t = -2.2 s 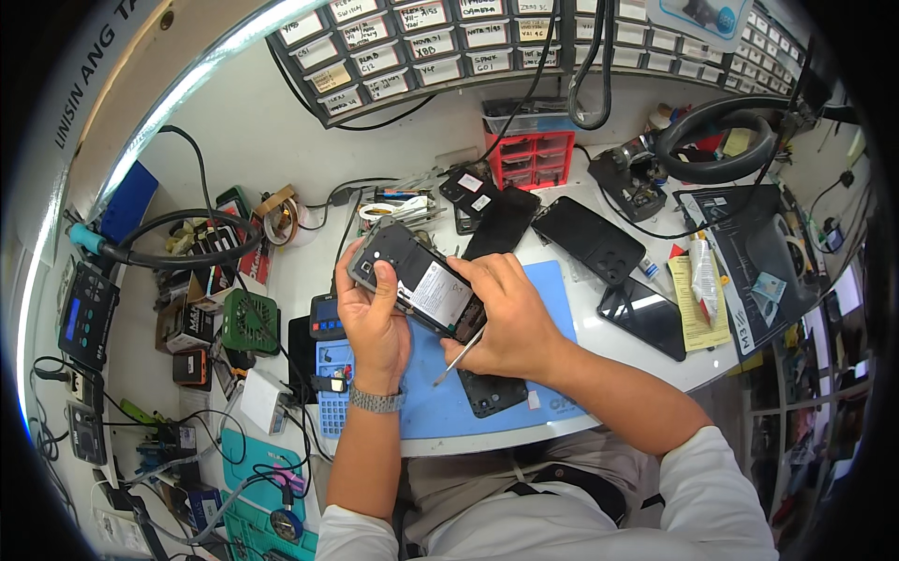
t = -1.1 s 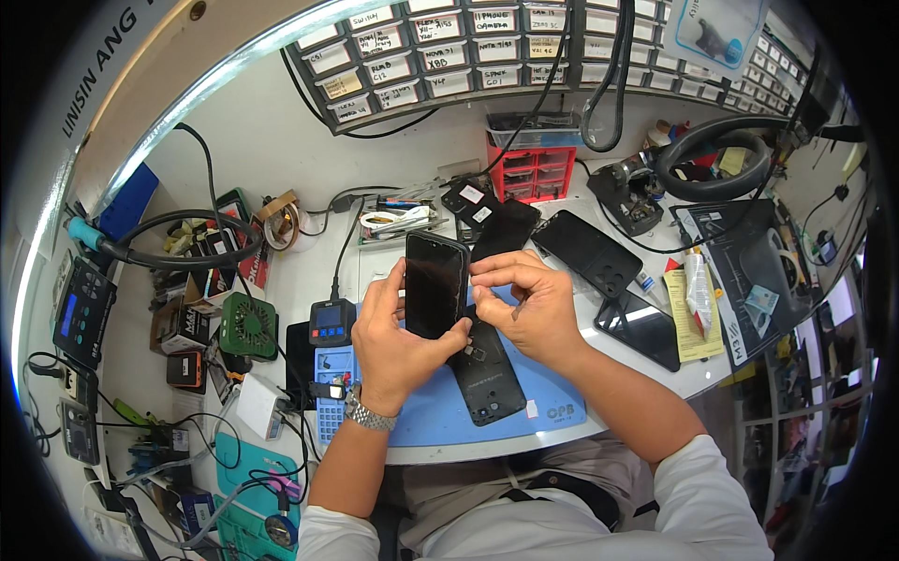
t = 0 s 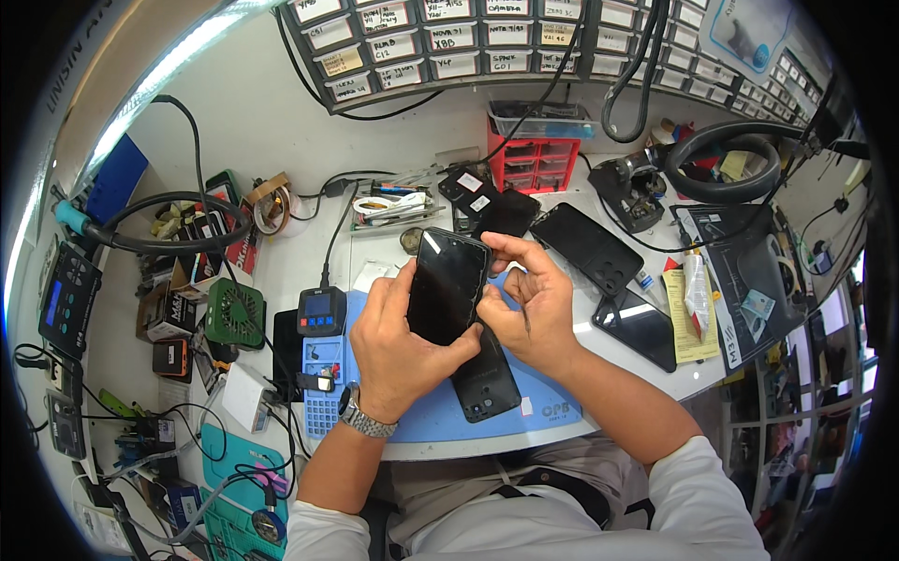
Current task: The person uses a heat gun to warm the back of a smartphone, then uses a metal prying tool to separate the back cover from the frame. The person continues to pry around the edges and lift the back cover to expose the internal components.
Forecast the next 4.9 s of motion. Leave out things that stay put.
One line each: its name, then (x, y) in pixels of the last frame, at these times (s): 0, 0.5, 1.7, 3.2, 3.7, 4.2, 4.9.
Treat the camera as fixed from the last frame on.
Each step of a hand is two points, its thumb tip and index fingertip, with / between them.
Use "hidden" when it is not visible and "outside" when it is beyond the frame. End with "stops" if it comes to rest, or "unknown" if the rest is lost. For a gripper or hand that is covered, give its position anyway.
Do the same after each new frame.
smartphone body with battery and circuit board: (447, 288) (453, 297) (426, 310) (438, 323) (439, 324) (443, 325) (426, 308)
thin metal prying tool: hidden hidden (498, 309) (471, 340) (480, 334) (484, 336) (482, 319)
left hand: (468, 326)/(417, 262) (470, 338)/(422, 273) (420, 313)/(446, 277) (429, 310)/(461, 286) (433, 309)/(466, 286) (440, 306)/(467, 291) (420, 311)/(435, 261)
right hand: (484, 297)/(484, 235) (487, 294)/(482, 243) (478, 285)/(485, 239) (462, 306)/(465, 295) (464, 302)/(465, 292) (465, 304)/(468, 294) (477, 287)/(485, 260)

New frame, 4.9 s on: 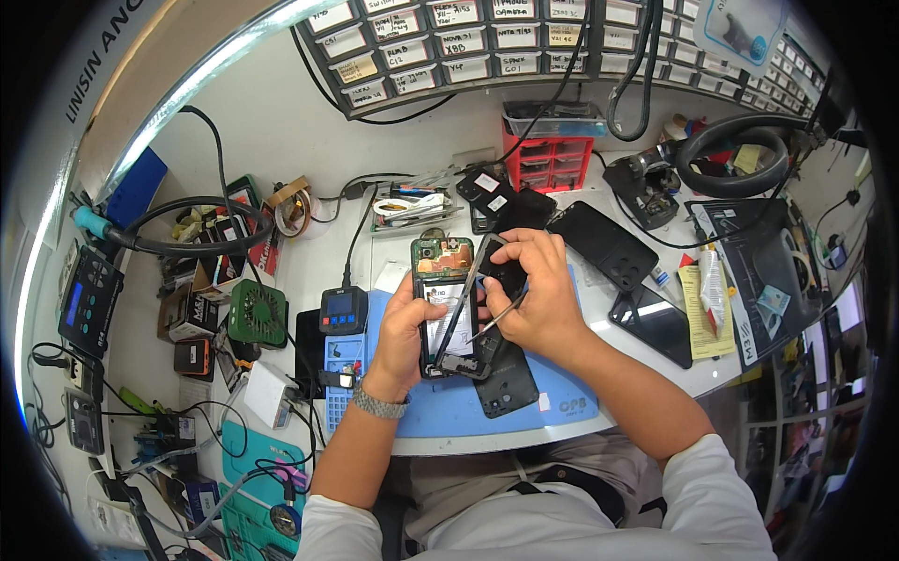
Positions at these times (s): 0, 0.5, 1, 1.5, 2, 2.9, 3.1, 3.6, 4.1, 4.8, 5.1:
smartphone body with battery and circuit board: (445, 306) (441, 300) (454, 313) (454, 306) (458, 308) (461, 309) (465, 312) (437, 297) (449, 304) (457, 315) (459, 316)
black plastic phone midframe: (479, 306) (480, 294) (493, 296) (488, 297) (500, 319) (491, 321) (492, 322) (509, 345) stops
thin metal prying tool: (500, 316) (502, 311) (511, 309) (511, 311) (498, 315) (501, 334) (501, 334) (489, 334) (500, 322) (492, 324) (486, 327)
left hand: (439, 309)/(454, 259) (434, 310)/(451, 263) (443, 308)/(475, 272) (442, 292)/(461, 269) (432, 300)/(461, 260) (460, 321)/(461, 258) (463, 321)/(468, 260) (418, 292)/(449, 258) (456, 303)/(461, 281) (468, 315)/(472, 292) (469, 315)/(472, 292)
right hand: (495, 284)/(502, 258) (502, 273)/(514, 248) (503, 271)/(510, 245) (503, 272)/(512, 245) (506, 295)/(509, 273) (474, 307)/(480, 301) (476, 311)/(484, 308) (482, 312)/(492, 307) (487, 288)/(494, 277) (496, 296)/(501, 290) (498, 298)/(500, 292)

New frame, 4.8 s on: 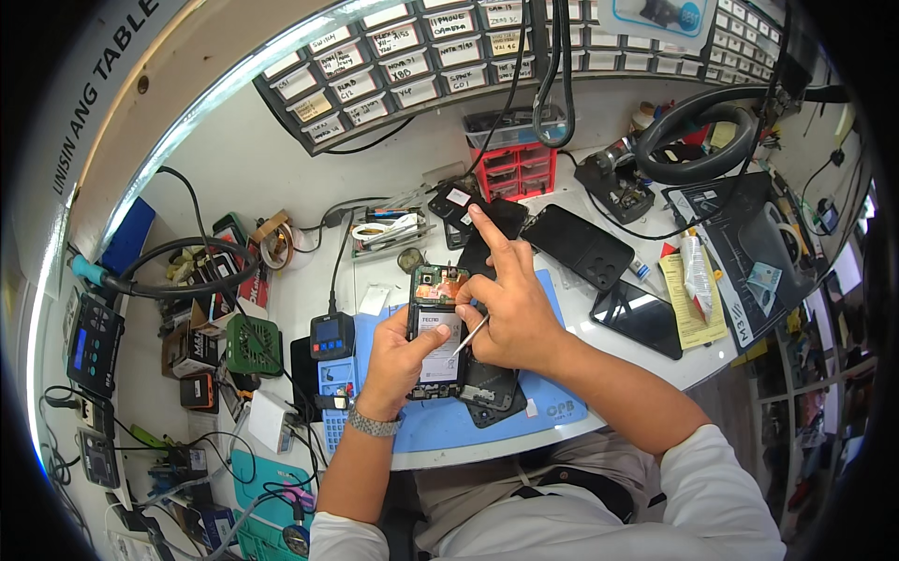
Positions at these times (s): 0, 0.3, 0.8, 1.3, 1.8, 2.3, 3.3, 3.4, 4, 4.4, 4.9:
smartphone body with battery and circuit board: (437, 331) (438, 332) (436, 330) (434, 329) (428, 333) (422, 332) (423, 335) (421, 334) (426, 333) (426, 331) (411, 321)
thin metal prying tool: (471, 337) (465, 341) (470, 335) (468, 337) (445, 347) (444, 349) (431, 353) (432, 353) (471, 360) (472, 357) (487, 271)
left hand: (447, 330)/(450, 307) (448, 331)/(450, 308) (446, 330)/(448, 305) (444, 328)/(445, 304) (439, 331)/(439, 309) (434, 330)/(434, 300) (429, 336)/(432, 310) (428, 334)/(431, 308) (420, 303)/(426, 289) (426, 308)/(426, 288) (401, 292)/(410, 286)
right hand: (472, 309)/(474, 303) (475, 311)/(475, 306) (471, 307)/(476, 304) (464, 306)/(470, 300) (461, 312)/(467, 306) (455, 310)/(459, 303) (449, 323)/(455, 310) (448, 320)/(455, 307) (446, 322)/(444, 310) (451, 313)/(446, 301) (497, 279)/(499, 261)

